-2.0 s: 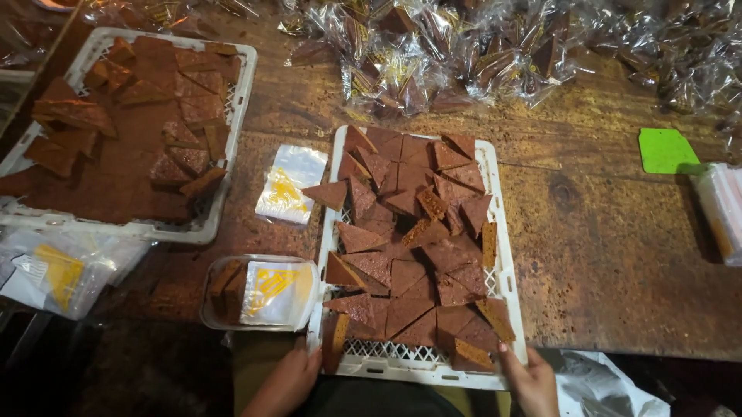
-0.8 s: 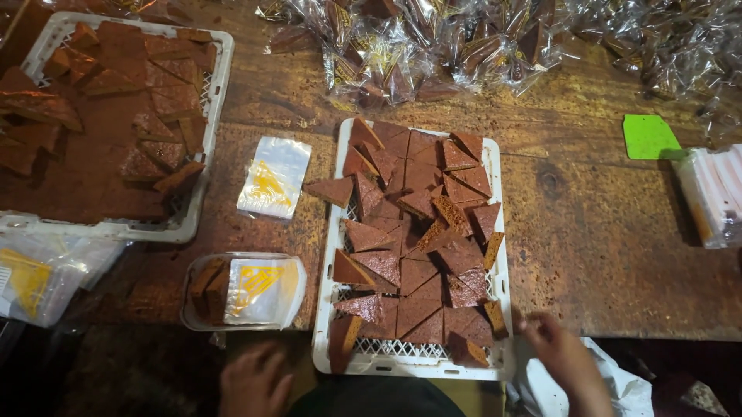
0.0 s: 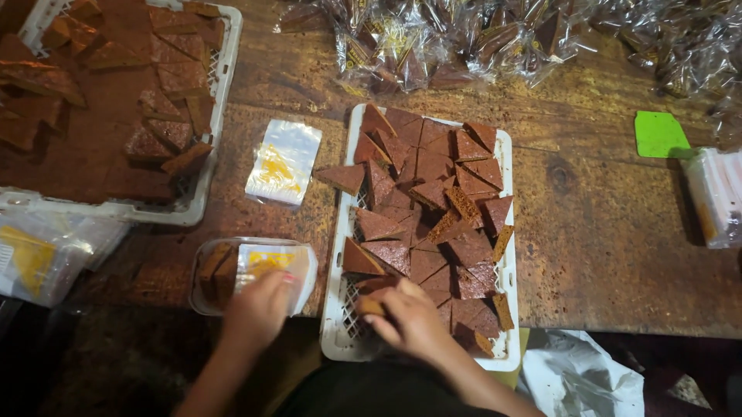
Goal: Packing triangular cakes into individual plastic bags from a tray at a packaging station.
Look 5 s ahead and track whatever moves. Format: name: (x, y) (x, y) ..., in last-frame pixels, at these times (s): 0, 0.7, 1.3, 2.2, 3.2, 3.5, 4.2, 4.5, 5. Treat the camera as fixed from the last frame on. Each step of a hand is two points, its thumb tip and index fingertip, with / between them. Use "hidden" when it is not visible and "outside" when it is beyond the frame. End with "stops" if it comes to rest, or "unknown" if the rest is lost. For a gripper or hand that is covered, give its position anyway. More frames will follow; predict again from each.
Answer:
triangular brown cake: (372, 306) (434, 285) (460, 212) (511, 112) stops
triangular brown cake: (391, 254) (391, 254) (391, 254) (391, 254) (362, 272) (370, 271) hidden hidden hidden
triangular brown cake: (376, 225) (376, 225) (376, 225) (376, 225) (376, 225) (376, 225) (380, 215) (373, 274) (376, 269)
clear bag with yellow print: (276, 269) (300, 262) (454, 221) (512, 115) stops
clear bag with yellow print: hidden hidden hidden hidden hidden hidden (299, 268) (310, 267) (368, 269)
left hand: (289, 284)/(290, 285) (317, 291)/(330, 272) (327, 298)/(338, 291) (381, 342)/(410, 323) (333, 297)/(350, 249) (349, 309)/(364, 264) (322, 298)/(327, 295) (352, 296)/(368, 262) (368, 328)/(399, 294)
right hand: (370, 320)/(370, 304) (446, 295)/(447, 277) (474, 270)/(477, 249) (406, 314)/(399, 288) (393, 307)/(381, 289) (378, 313)/(374, 311) (391, 213)/(392, 211) (364, 271)/(370, 262) (378, 289)/(369, 250)

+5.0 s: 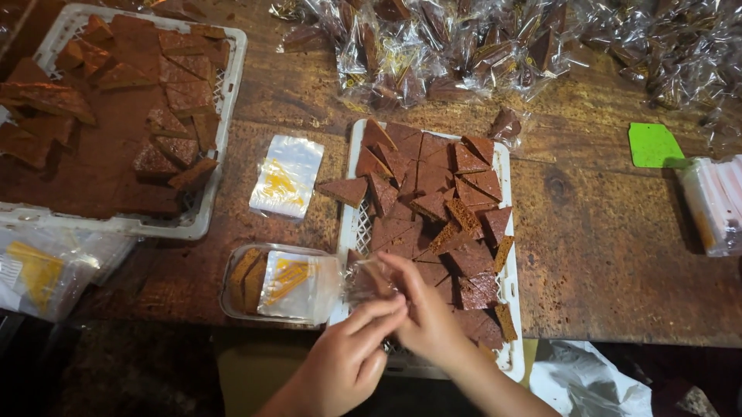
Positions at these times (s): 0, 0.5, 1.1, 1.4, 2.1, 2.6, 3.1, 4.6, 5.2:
triangular brown cake: (359, 268) (357, 265) (390, 276) hidden hidden hidden hidden hidden hidden
triangular brown cake: (463, 214) (463, 214) (463, 214) (461, 217) (367, 305) (372, 317) hidden hidden hidden
triangular brown cake: (472, 257) (472, 257) (472, 257) (472, 257) (472, 257) (472, 257) hidden (472, 261) (415, 317)
clear bag with yellow print: (296, 285) (302, 280) (384, 279) hidden hidden hidden hidden hidden hidden
clear bag with yellow print: hidden hidden (300, 286) (301, 279) (319, 254) (324, 274) (415, 69) hidden hidden
clear bag with yellow print: hidden hidden hidden hidden hidden hidden hidden (304, 280) (413, 321)
left hand: (370, 341)/(400, 306) (327, 306)/(327, 305) (376, 341)/(408, 323) (321, 315)/(317, 318) (336, 313)/(359, 270) (351, 319)/(375, 281) (316, 310)/(320, 306) (313, 309)/(322, 306) (371, 338)/(395, 319)
right hand: (379, 302)/(370, 262) (371, 286)/(347, 267) (398, 303)/(389, 274) (454, 229)/(452, 201) (388, 321)/(360, 302) (375, 321)/(370, 309) (433, 266)/(427, 238) (458, 299)/(465, 276) (426, 309)/(403, 289)

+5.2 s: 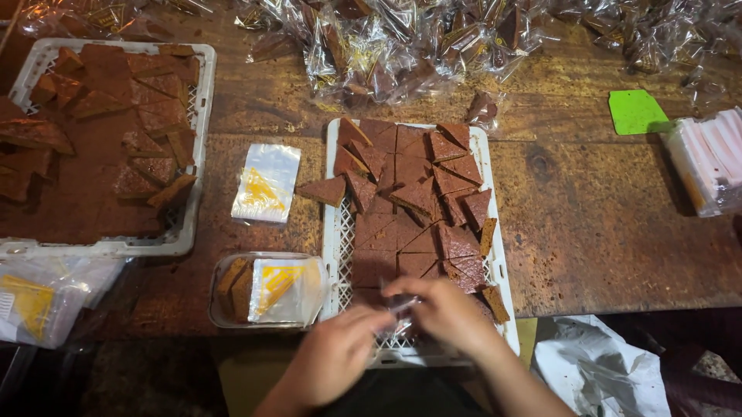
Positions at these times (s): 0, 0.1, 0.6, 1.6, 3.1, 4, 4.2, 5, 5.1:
triangular brown cake: (401, 306) (398, 236) hidden hidden hidden hidden hidden hidden hidden
triangular brown cake: (487, 236) (487, 236) (487, 236) (490, 203) hidden hidden hidden hidden hidden
clear bag with yellow print: (397, 310) (397, 239) (422, 104) stops
left hand: (362, 331)/(383, 310) (327, 314)/(337, 295) (305, 314)/(315, 308) (305, 312)/(307, 318) (328, 315)/(344, 277) (315, 310)/(314, 309) (316, 310)/(317, 307) (304, 311)/(303, 307) (308, 307)/(308, 288)
right hand: (413, 297)/(388, 280) (427, 263)/(414, 232) (409, 242)/(404, 217) (489, 208)/(496, 192) (412, 294)/(394, 278) (448, 276)/(462, 254) (476, 260)/(465, 237) (452, 265)/(454, 242) (453, 263)/(452, 242)

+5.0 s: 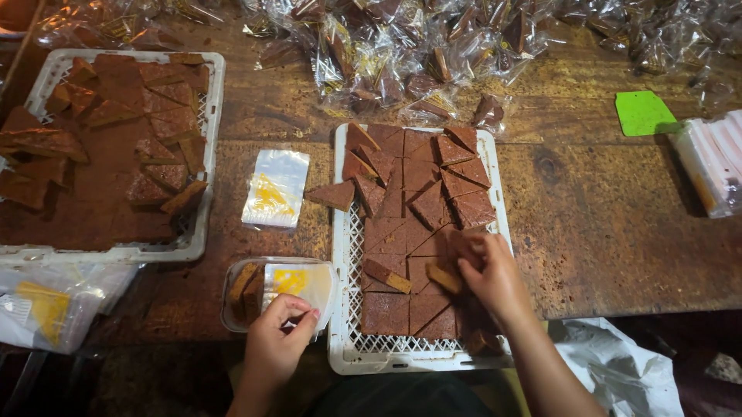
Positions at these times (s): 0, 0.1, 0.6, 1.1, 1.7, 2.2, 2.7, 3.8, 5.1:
left hand: (314, 315)/(313, 311) (318, 311)/(318, 292) (349, 317)/(366, 279) (322, 320)/(324, 322) (326, 307)/(341, 269) (324, 316)/(329, 305) (335, 324)/(350, 293) (316, 318)/(329, 300) (328, 318)/(346, 290)
right hand: (460, 268)/(462, 245) (462, 265)/(460, 244) (383, 324)/(370, 305) (427, 250)/(408, 237) (387, 303)/(361, 280) (455, 271)/(448, 227) (399, 327)/(420, 292) (436, 275)/(427, 259) (418, 291)/(412, 276)

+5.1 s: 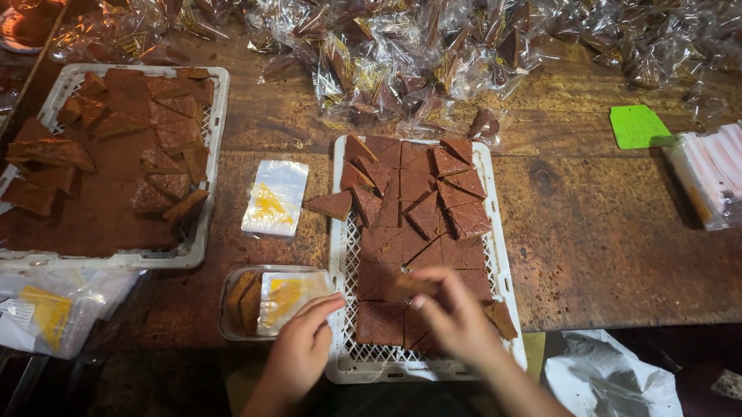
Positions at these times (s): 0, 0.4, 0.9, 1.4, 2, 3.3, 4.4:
left hand: (323, 327)/(342, 300) (372, 346)/(389, 307) (368, 349)/(394, 323) (314, 319)/(314, 315) (357, 324)/(372, 284) (321, 332)/(336, 297) (302, 328)/(309, 327)
right hand: (411, 301)/(406, 286) (376, 322)/(371, 294) (384, 327)/(373, 320) (419, 325)/(425, 300) (381, 325)/(371, 300) (412, 304)/(406, 290) (452, 292)/(469, 279)

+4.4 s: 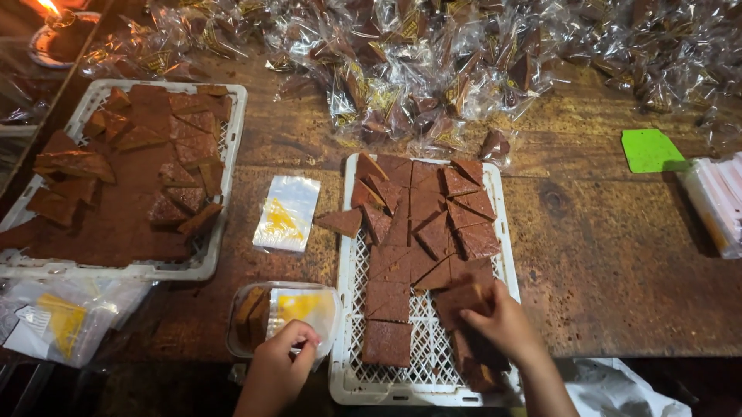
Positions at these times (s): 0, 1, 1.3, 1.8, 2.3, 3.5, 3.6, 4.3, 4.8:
triangular brown cake: hidden (435, 308) (435, 308) (421, 287) (375, 352) hidden hidden hidden hidden
triangular brown cake: hidden hidden hidden hidden (470, 345) (379, 340) (369, 353) hidden hidden
triangular brown cake: hidden hidden hidden hidden hidden (452, 310) (452, 310) (447, 299) (463, 283)
left hand: (310, 347)/(317, 347) (358, 349)/(368, 306) (351, 345)/(352, 331) (319, 345)/(331, 325) (353, 363)/(369, 318) (339, 350)/(354, 307) (353, 351)/(369, 310) (325, 340)/(329, 333) (323, 344)/(328, 336)
right hand: (462, 316)/(479, 303) (382, 359)/(372, 341) (447, 315)/(428, 286) (434, 295)/(432, 285) (384, 366)/(375, 355) (398, 351)/(381, 326) (375, 362)/(364, 339) (433, 310)/(445, 284) (463, 291)/(468, 273)

